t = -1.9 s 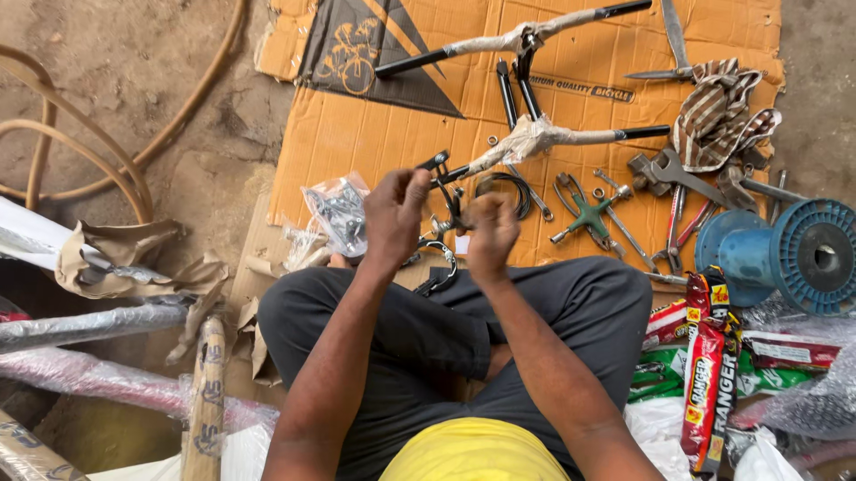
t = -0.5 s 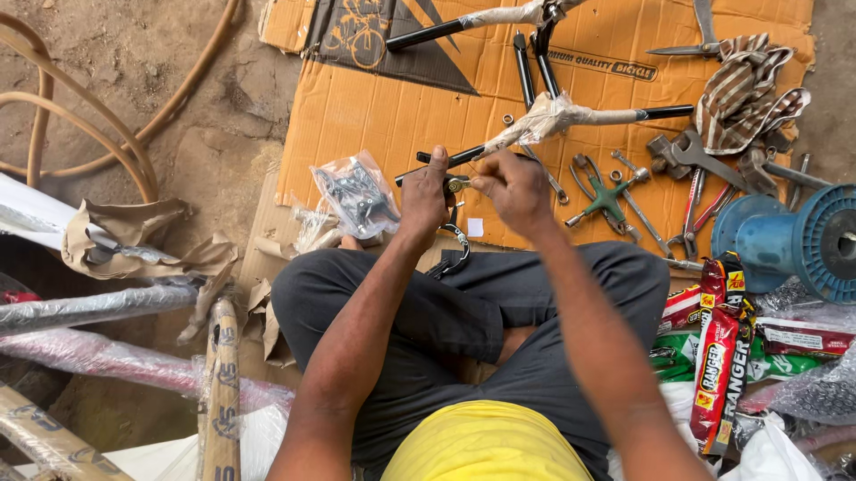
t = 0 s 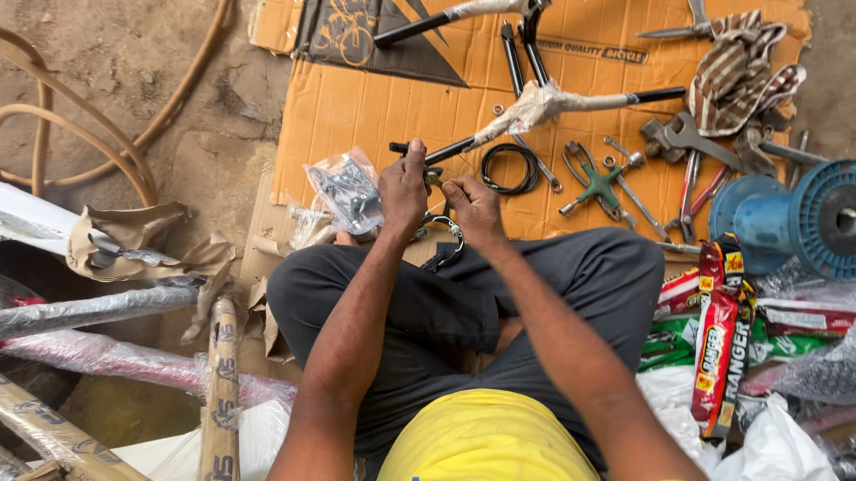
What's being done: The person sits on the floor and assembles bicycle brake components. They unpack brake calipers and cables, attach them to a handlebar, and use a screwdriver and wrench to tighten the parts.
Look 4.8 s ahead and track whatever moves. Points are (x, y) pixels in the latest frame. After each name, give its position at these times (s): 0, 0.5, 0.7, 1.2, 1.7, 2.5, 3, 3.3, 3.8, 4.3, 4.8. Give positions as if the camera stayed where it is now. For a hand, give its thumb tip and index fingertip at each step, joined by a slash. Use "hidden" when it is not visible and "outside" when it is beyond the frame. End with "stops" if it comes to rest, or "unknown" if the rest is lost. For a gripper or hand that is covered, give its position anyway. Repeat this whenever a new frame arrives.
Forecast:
black and silver brake caliper: (425, 171) (429, 172) (428, 175) (251, 170) (270, 218) stops
black and silver brake caliper: (447, 234) (447, 234) (447, 234) (447, 234) (415, 233) (453, 187) (425, 165) (432, 166) (445, 179) (440, 189) (442, 190)
small silver wrench: (444, 184) (455, 181) (454, 182) (516, 151) (434, 227) (473, 215) (455, 192) (465, 197) (468, 207) (502, 178) (478, 184)
left hand: (417, 139)/(427, 179) (432, 150)/(434, 189) (431, 152)/(432, 189) (304, 131)/(294, 150) (414, 185)/(397, 191) (446, 185)/(452, 166) (438, 183)/(432, 156) (445, 194)/(446, 167) (460, 212)/(462, 176) (466, 206)/(457, 180) (463, 204)/(448, 173)
right hand: (444, 187)/(444, 189) (456, 179)/(468, 177) (452, 184)/(464, 182) (511, 167)/(508, 162) (424, 247)/(446, 243) (458, 190)/(458, 219) (458, 202)/(458, 216) (461, 201)/(467, 216) (471, 215)/(467, 225) (490, 186)/(492, 187) (467, 187)/(473, 197)

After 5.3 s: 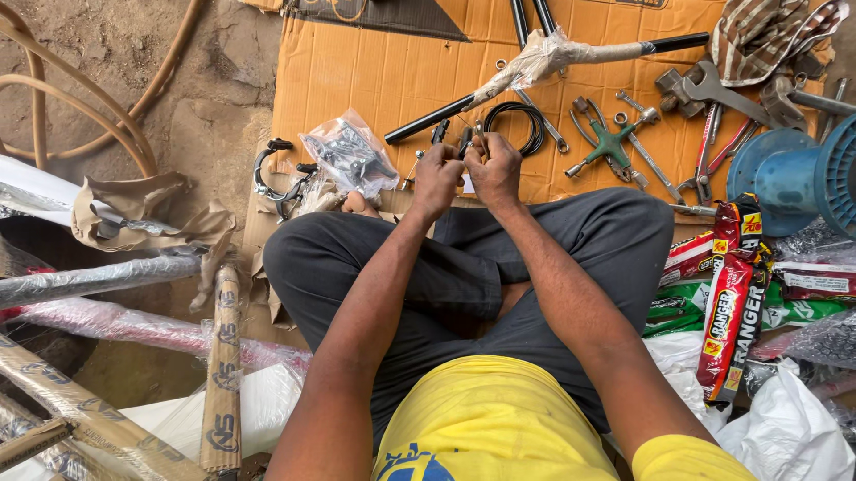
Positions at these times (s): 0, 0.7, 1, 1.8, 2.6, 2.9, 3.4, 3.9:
black and silver brake caliper: (448, 144) (441, 155) (443, 157) (422, 78) (433, 92) (422, 87) (426, 94) (475, 112)
small silver wrench: (479, 139) (444, 142) (443, 145) (443, 79) (460, 115) (447, 89) (449, 107) (529, 105)
left hand: (461, 159)/(459, 158) (424, 132)/(452, 163) (426, 137)/(450, 166) (399, 58)/(441, 96) (408, 67)/(443, 95) (424, 75)/(439, 112) (411, 75)/(428, 116) (439, 112)/(440, 140)
right hand: (474, 146)/(479, 142) (455, 158)/(465, 152) (451, 157)/(463, 162) (464, 76)/(458, 73) (466, 109)/(473, 117) (464, 81)/(477, 84) (456, 103)/(460, 111) (523, 122)/(513, 128)

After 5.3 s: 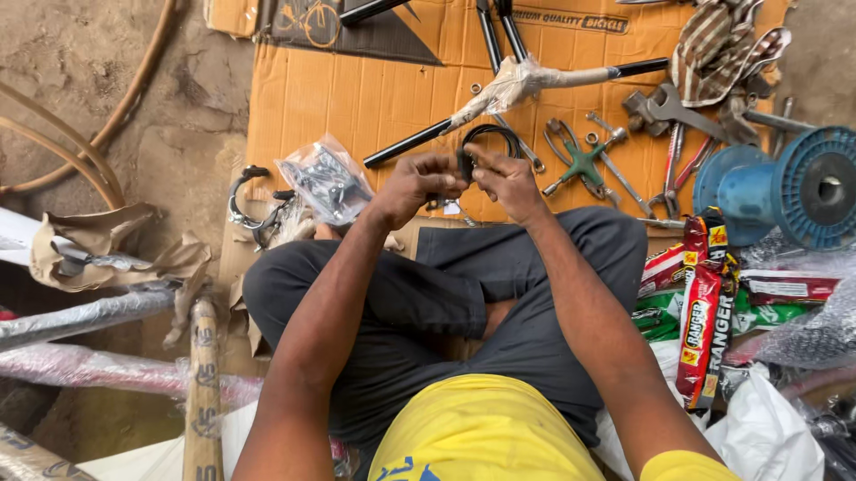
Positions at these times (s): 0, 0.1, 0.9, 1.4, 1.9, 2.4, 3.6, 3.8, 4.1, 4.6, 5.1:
black and silver brake caliper: (455, 176) (448, 186) (456, 190) (475, 197) (472, 199) (417, 169) (210, 226) stops
small silver wrench: (471, 214) (474, 206) (484, 216) (480, 190) (476, 167) (473, 147) (491, 209) (508, 200) stops
clear plastic parts bag: (325, 180) (325, 180) (325, 180) (325, 180) (325, 180) (325, 180) (355, 133) (421, 182) (436, 209) (450, 229) (464, 204)
pair of black brake levers: (326, 182) (326, 182) (326, 182) (326, 182) (326, 182) (326, 182) (415, 190) (431, 191) (441, 210) (454, 227) (475, 210)
left hand: (450, 173)/(457, 168) (451, 177)/(452, 175) (459, 187)/(469, 187) (493, 198)/(484, 207) (492, 201)/(482, 208) (436, 172)/(428, 174) (346, 152)/(349, 153) (362, 155)/(363, 155) (410, 156)/(417, 152) (435, 171)/(419, 193) (468, 235)/(459, 239)
right hand: (473, 171)/(465, 144) (467, 178)/(460, 152) (481, 174)/(468, 166) (496, 173)/(489, 164) (432, 153)/(429, 157) (484, 89)/(482, 84) (457, 173)/(465, 158) (462, 191)/(439, 163) (444, 221)/(432, 202) (441, 220)/(433, 188) (464, 175)/(461, 167)

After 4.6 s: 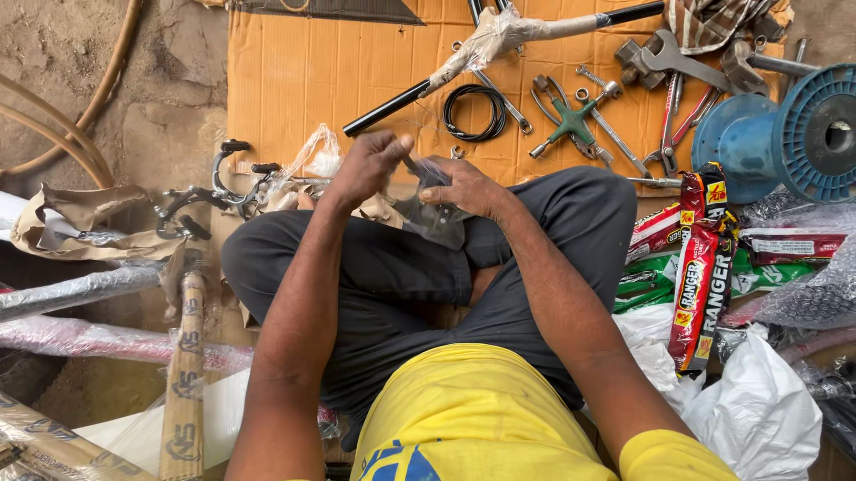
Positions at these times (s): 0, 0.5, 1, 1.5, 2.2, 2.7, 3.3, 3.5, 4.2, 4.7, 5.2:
clear plastic parts bag: (428, 200) (445, 175) (448, 174) (403, 185) (467, 119) (430, 153) (425, 124) (409, 155) (369, 149) (362, 148) (396, 156)
pair of black brake levers: (429, 198) (455, 180) (449, 178) (407, 180) (470, 128) (434, 163) (421, 132) (406, 158) (374, 152) (365, 147) (403, 165)
torn strip of clear plastic: hidden hidden hidden (352, 98) (399, 75) stops
left hand: (411, 140)/(396, 164) (448, 206)/(441, 211) (437, 171)/(426, 144) (347, 127)/(368, 131) (427, 157)/(433, 156) (435, 163)/(435, 169) (378, 131)/(370, 115) (372, 130)/(375, 145) (320, 130)/(339, 150) (314, 150)/(338, 153) (351, 125)/(369, 148)
right hand: (417, 191)/(411, 159) (447, 145)/(445, 136) (456, 131)/(443, 144) (390, 187)/(395, 151) (470, 139)/(478, 123) (476, 139)/(436, 126) (467, 125)/(478, 99) (427, 159)/(429, 134) (402, 189)/(406, 170) (409, 187)/(416, 182) (439, 185)/(418, 164)

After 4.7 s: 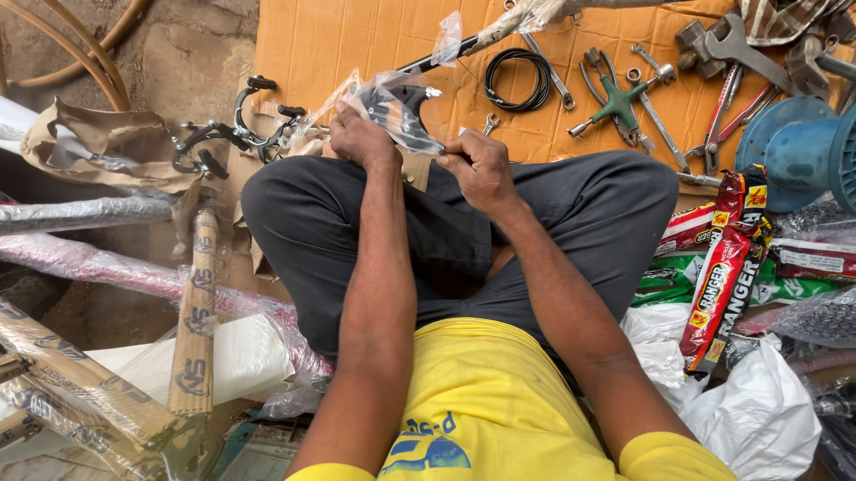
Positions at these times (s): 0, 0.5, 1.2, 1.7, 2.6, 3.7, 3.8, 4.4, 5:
clear plastic parts bag: (395, 112) (434, 126) (382, 126) (376, 138) (407, 42) (389, 158) (378, 134) (421, 111) (432, 69)
pair of black brake levers: (403, 111) (446, 135) (515, 88) (513, 104) (482, 99) stops
torn strip of clear plastic: (448, 39) (448, 39) (448, 39) (448, 39) (425, 30) hidden hidden hidden hidden
crumpled whitish plastic wrapper: (328, 104) (328, 104) (328, 104) (333, 143) outside hidden hidden hidden hidden
crumpled brown paper scrap: (415, 171) (415, 171) (415, 171) (415, 171) (411, 120) (357, 200) (337, 189) (386, 136) (388, 92)
twisted brown wrapping paper: hidden hidden hidden hidden hidden (205, 235) (205, 235) (224, 220) (231, 135)
left hand: (341, 109)/(364, 115) (388, 86)/(402, 114) (381, 139)/(364, 104) (364, 141)/(360, 136) (403, 53)/(387, 38) (360, 120)/(382, 117) (352, 112)/(375, 106) (270, 205)/(242, 190) (224, 137)/(217, 129)
right hand: (441, 160)/(449, 155) (475, 162)/(455, 137) (513, 104)/(506, 97) (495, 120)/(506, 144) (404, 181)/(402, 177) (379, 154)/(373, 137) (372, 147)/(361, 121) (434, 115)/(425, 98) (437, 72)/(428, 55)

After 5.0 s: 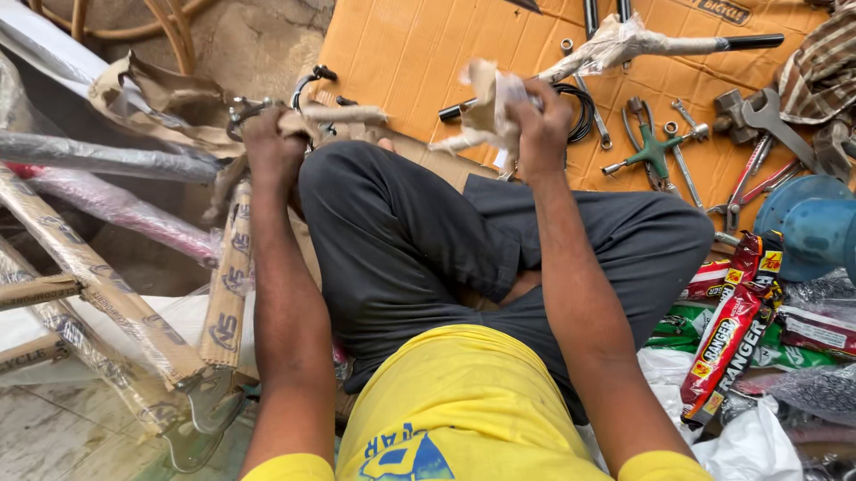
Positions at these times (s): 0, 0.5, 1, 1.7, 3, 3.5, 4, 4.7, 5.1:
clear plastic parts bag: (508, 100) (391, 79) (436, 95) hidden hidden hidden hidden hidden hidden
pair of black brake levers: (539, 137) (539, 137) (539, 137) (539, 137) (539, 137) (539, 137) (539, 137) (529, 138) (514, 135)
crumpled brown paper scrap: (481, 110) (418, 89) (411, 90) (479, 146) (362, 226) outside hidden hidden hidden
twisted brown wrapping paper: (314, 120) (375, 49) (373, 105) hidden hidden hidden hidden hidden hidden
left hand: (300, 122)/(296, 113) (369, 61)/(385, 23) (394, 130)/(352, 77) (493, 167)/(488, 136) (371, 215)/(310, 188) outside (124, 349)/(101, 356) (517, 140)/(520, 90) (501, 121)/(516, 89)
right hand: (513, 104)/(507, 87) (399, 98)/(409, 64) (393, 92)/(406, 62) (484, 150)/(494, 104) (402, 156)/(308, 179) (325, 158)/(289, 197) (579, 100)/(599, 92) (535, 141)/(545, 137) (524, 145)/(532, 133)

